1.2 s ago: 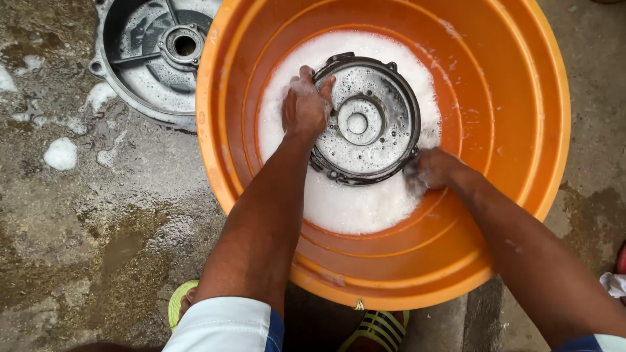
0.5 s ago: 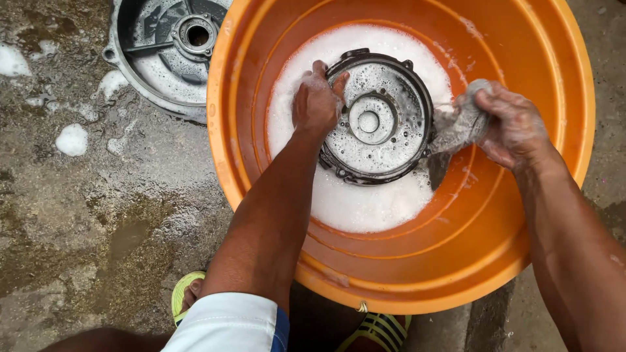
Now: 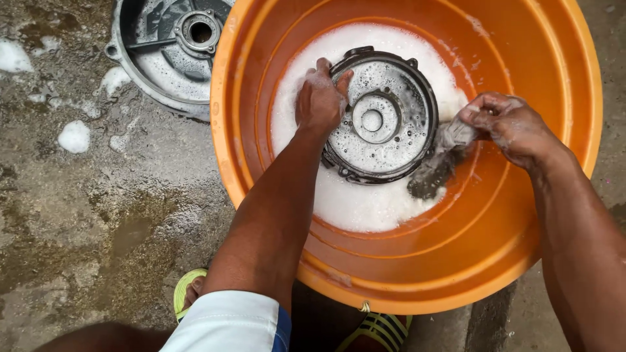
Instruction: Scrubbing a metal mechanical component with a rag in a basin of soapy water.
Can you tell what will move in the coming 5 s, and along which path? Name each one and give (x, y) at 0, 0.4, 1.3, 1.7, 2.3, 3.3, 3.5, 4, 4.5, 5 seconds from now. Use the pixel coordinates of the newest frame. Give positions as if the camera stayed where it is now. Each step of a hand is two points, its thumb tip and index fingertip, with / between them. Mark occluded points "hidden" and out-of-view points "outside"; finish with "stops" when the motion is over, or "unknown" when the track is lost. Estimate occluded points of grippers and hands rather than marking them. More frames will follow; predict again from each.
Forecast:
wet gray rag: (442, 154) (453, 149) (490, 112) (486, 118) (496, 144) (450, 139) (441, 132) (439, 121) (438, 133) (426, 106)
right hand: (468, 113)/(472, 117) (475, 141)/(482, 131) (569, 91)/(557, 64) (524, 99)/(525, 67) (518, 113)/(515, 90) (444, 114)/(449, 108) (445, 112)/(450, 115) (435, 100)/(438, 91) (445, 114)/(441, 108) (406, 81)/(416, 71)

